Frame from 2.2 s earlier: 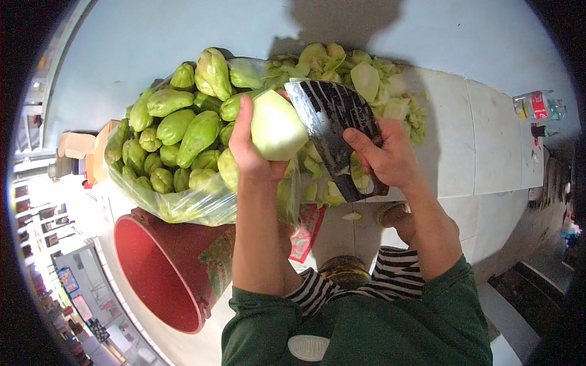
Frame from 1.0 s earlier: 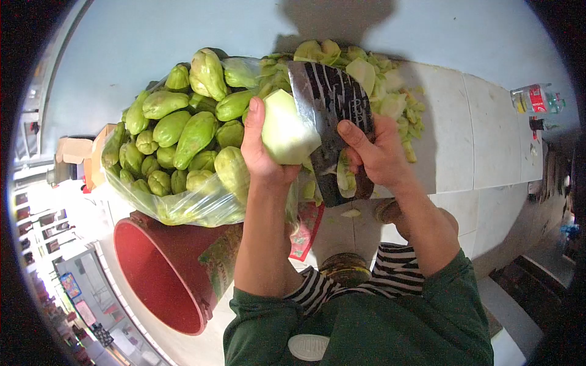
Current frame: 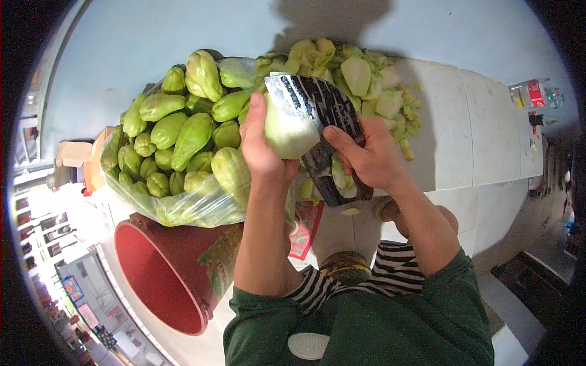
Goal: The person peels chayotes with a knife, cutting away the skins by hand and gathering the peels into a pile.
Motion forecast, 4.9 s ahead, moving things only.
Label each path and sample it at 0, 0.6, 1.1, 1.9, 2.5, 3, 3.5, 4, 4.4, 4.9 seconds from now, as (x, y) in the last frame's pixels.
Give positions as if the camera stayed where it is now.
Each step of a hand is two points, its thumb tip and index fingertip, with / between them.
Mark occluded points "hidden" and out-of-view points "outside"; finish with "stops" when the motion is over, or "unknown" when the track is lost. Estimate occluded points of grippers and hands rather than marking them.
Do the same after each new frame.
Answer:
black striped cleaver knife: (319, 124) (315, 114) (294, 140) (287, 166) (289, 146) (331, 115) (367, 84) (335, 103) (345, 125) (426, 107)
peeled chayote half: (288, 128) (278, 116) (246, 117) (246, 121) (278, 116) (287, 115) (268, 120) (271, 120) (236, 109) (133, 166)
left hand: (248, 98)/(283, 86) (259, 99)/(274, 97) (210, 117)/(231, 93) (202, 130)/(221, 99) (239, 123)/(257, 102) (258, 96)/(285, 84) (236, 99)/(272, 85) (275, 97)/(273, 88) (263, 97)/(241, 92) (133, 178)/(136, 162)
right hand: (326, 133)/(336, 150) (313, 143)/(322, 136) (320, 160)/(330, 151) (313, 186)/(314, 176) (315, 170)/(318, 161) (341, 137)/(346, 128) (367, 101)/(375, 95) (356, 129)/(353, 109) (362, 146)/(358, 128) (430, 130)/(439, 119)

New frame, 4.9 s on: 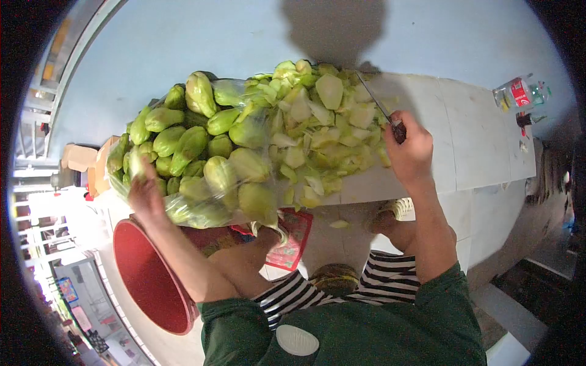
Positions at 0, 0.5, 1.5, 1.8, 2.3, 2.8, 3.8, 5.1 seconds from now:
black striped cleaver knife: (383, 110) (421, 120) (397, 97) (353, 119) (331, 124) (304, 121) (302, 109) (315, 103)
peeled chayote half: (329, 91) (329, 91) (320, 85) (281, 115) (280, 116) (250, 109) (273, 119) (236, 111)
left hand: (137, 175)/(140, 163) (123, 266)/(122, 258) (322, 67)/(314, 67) (264, 112)/(279, 102) (255, 97)/(281, 87) (221, 90)/(250, 76) (243, 98)/(267, 89) (211, 98)/(235, 85)
right hand: (390, 130)/(396, 119) (420, 129)/(427, 124) (398, 121)/(404, 101) (370, 127)/(369, 128) (344, 123)/(347, 134) (312, 118)/(322, 126) (311, 110)/(317, 119) (322, 115)/(325, 115)

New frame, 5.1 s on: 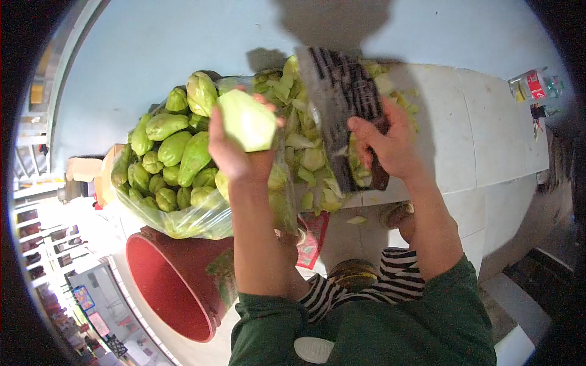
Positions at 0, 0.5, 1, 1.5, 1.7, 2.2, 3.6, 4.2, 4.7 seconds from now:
black striped cleaver knife: (341, 108) (281, 172) (278, 156) (282, 154) (284, 152) (282, 147) (310, 136) (337, 109) (352, 110)
peeled chayote half: (247, 120) (236, 130) (262, 124) (270, 124) (272, 123) (281, 122) (263, 121) (254, 131) (235, 158)
left hand: (215, 108)/(243, 90) (194, 138)/(216, 105) (220, 133)/(246, 105) (231, 130)/(259, 104) (234, 130)/(262, 104) (249, 125)/(266, 104) (267, 120)/(269, 104) (228, 117)/(255, 104) (232, 140)/(251, 127)
right hand: (350, 124)/(353, 122) (308, 191)/(309, 181) (309, 179)/(309, 171) (310, 179)/(310, 168) (310, 179)/(312, 168) (313, 174)/(312, 159) (339, 152)/(347, 142) (353, 132)/(357, 122) (357, 127)/(370, 129)

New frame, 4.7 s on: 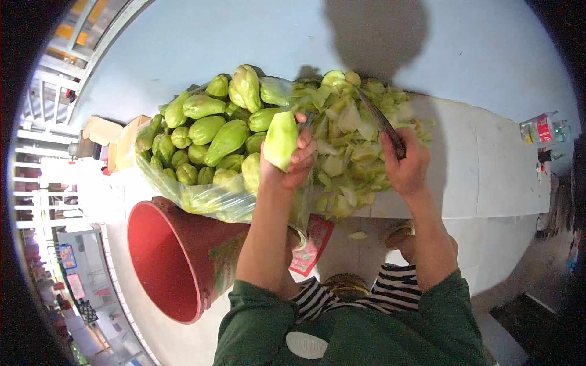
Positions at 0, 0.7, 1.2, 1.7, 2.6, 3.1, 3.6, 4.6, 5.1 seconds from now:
black striped cleaver knife: (382, 122) (450, 129) (421, 132) (409, 136) (381, 135) (338, 162) (373, 114) (335, 164) (335, 171)
peeled chayote half: (280, 140) (182, 269) hidden hidden hidden hidden hidden hidden hidden
large green chayote: (226, 142) (226, 142) (226, 142) (225, 145) (304, 131) (334, 124) (329, 133) stops
left hand: (280, 125)/(300, 117) (176, 271)/(181, 266) (151, 219)/(146, 213) (242, 148)/(222, 125) (322, 138)/(308, 119) (343, 133)/(325, 112) (346, 148)/(322, 121) (334, 136)/(317, 117) (342, 141)/(326, 118)
right hand: (383, 136)/(393, 140) (448, 148)/(451, 153) (422, 153)/(429, 154) (406, 159)/(413, 125) (395, 164)/(405, 149) (360, 173)/(364, 170) (389, 139)/(393, 136) (358, 172)/(362, 168) (355, 179)/(361, 175)

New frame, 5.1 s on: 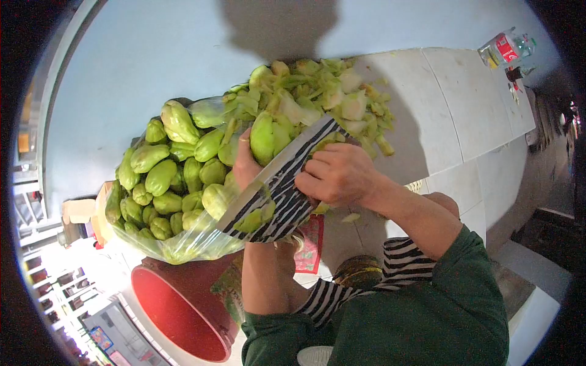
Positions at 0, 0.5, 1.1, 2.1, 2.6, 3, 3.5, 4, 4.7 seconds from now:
black striped cleaver knife: (282, 185) (281, 181) (279, 184) (279, 172) (303, 104) (297, 118) (286, 193) (289, 202) (281, 175)
large green chayote: (270, 138) (268, 137) (267, 137) (268, 136) (265, 144) (245, 149) (258, 145) (265, 148) (249, 144)
left hand: (282, 146)/(257, 128) (280, 144)/(255, 123) (282, 144)/(255, 124) (271, 148)/(246, 127) (288, 157)/(252, 133) (236, 150)/(251, 135) (261, 178)/(261, 142) (262, 180)/(266, 156) (249, 170)/(259, 143)
right hand: (308, 185)/(312, 179) (310, 186)/(313, 177) (311, 189)/(311, 181) (306, 173)/(311, 167) (329, 120)/(337, 117) (329, 135)/(339, 126) (326, 190)/(327, 181) (326, 198)/(327, 186) (323, 175)/(327, 167)

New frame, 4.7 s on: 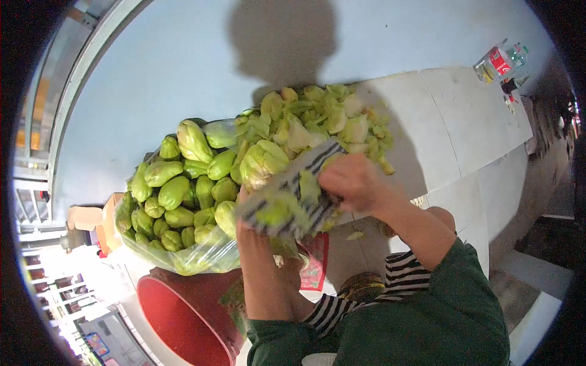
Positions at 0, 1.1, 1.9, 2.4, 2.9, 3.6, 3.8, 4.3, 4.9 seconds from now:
black striped cleaver knife: (293, 192) (290, 199) (301, 158) (289, 199) (292, 180) (283, 200) (296, 168) (311, 126) (284, 200)
left hand: (264, 187)/(271, 164) (252, 176)/(271, 164) (274, 184)/(263, 153) (293, 174)/(259, 142) (287, 197)/(266, 156) (279, 177)/(257, 151) (285, 196)/(265, 157) (286, 202)/(273, 160) (284, 182)/(253, 147)
right hand: (330, 192)/(334, 185) (326, 199)/(330, 187) (329, 175)/(332, 160) (318, 201)/(318, 193) (323, 177)/(327, 169) (317, 200)/(318, 191) (319, 179)/(321, 173) (344, 149)/(344, 139) (319, 200)/(319, 192)

